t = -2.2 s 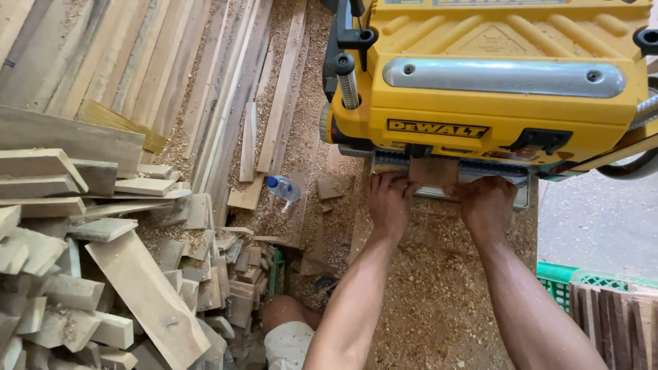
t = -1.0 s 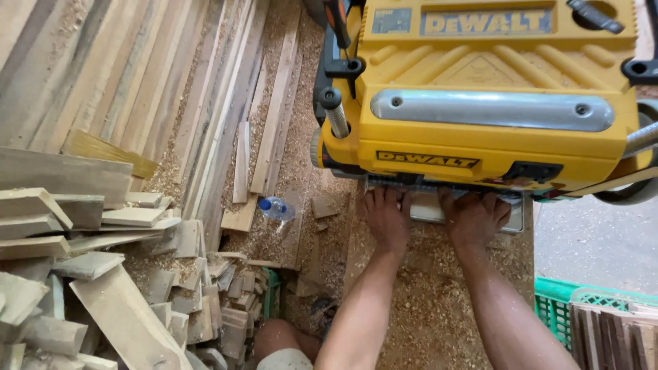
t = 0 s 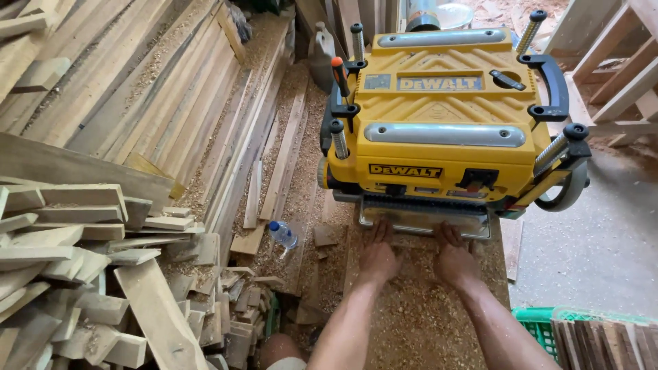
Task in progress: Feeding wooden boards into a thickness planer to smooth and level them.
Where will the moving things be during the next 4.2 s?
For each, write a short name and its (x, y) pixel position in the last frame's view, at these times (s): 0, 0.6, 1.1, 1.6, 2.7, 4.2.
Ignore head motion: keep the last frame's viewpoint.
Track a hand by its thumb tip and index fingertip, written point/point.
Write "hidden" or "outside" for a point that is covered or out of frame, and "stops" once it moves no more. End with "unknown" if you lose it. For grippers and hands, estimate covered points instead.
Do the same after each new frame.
left hand: (408, 252)/(390, 224) (401, 255)/(389, 226) (552, 343)/(537, 311) outside outside outside
right hand: (436, 256)/(435, 226) (436, 256)/(435, 226) outside outside outside outside

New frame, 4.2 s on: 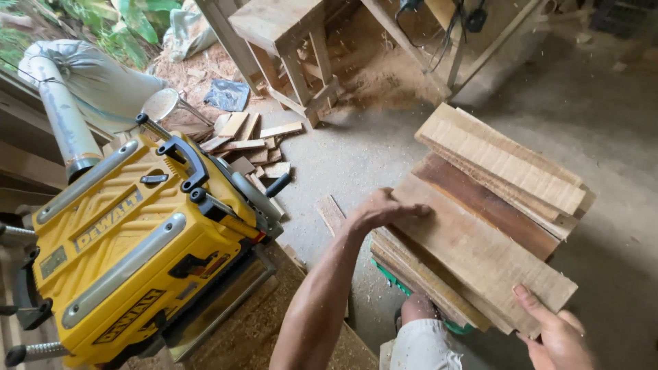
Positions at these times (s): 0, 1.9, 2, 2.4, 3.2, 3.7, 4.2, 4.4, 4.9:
small stack of wooden boards: (475, 254) (321, 344) outside outside outside outside outside outside outside
left hand: (426, 205)/(401, 197) (249, 331)/(249, 309) (237, 349)/(237, 327) (219, 349)/(195, 348) outside outside outside outside outside
right hand: (518, 282)/(537, 299) (378, 360)/(376, 348) unknown

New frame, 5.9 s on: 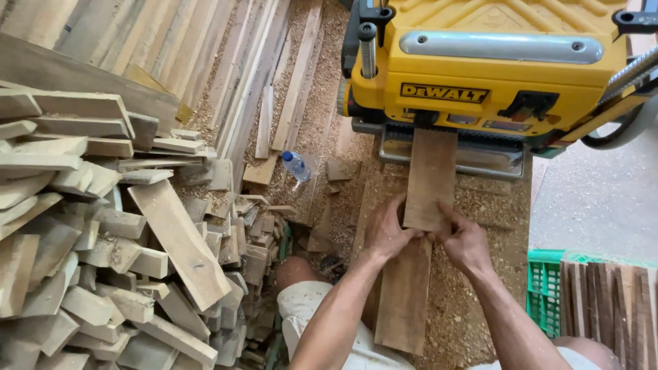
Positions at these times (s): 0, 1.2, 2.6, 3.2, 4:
small stack of wooden boards: (404, 292) (404, 292) (404, 292) (404, 292) (414, 273)
short tan wooden board: (431, 181) (431, 166) (437, 142) hidden hidden
left hand: (428, 237)/(409, 193) (414, 198)/(409, 193) (419, 140)/(410, 148) (413, 141)/(404, 134) (410, 279)/(388, 254)
right hand: (430, 241)/(439, 206) (433, 202)/(446, 193) (460, 145)/(470, 161) (445, 177)/(452, 151) (450, 249)/(458, 229)

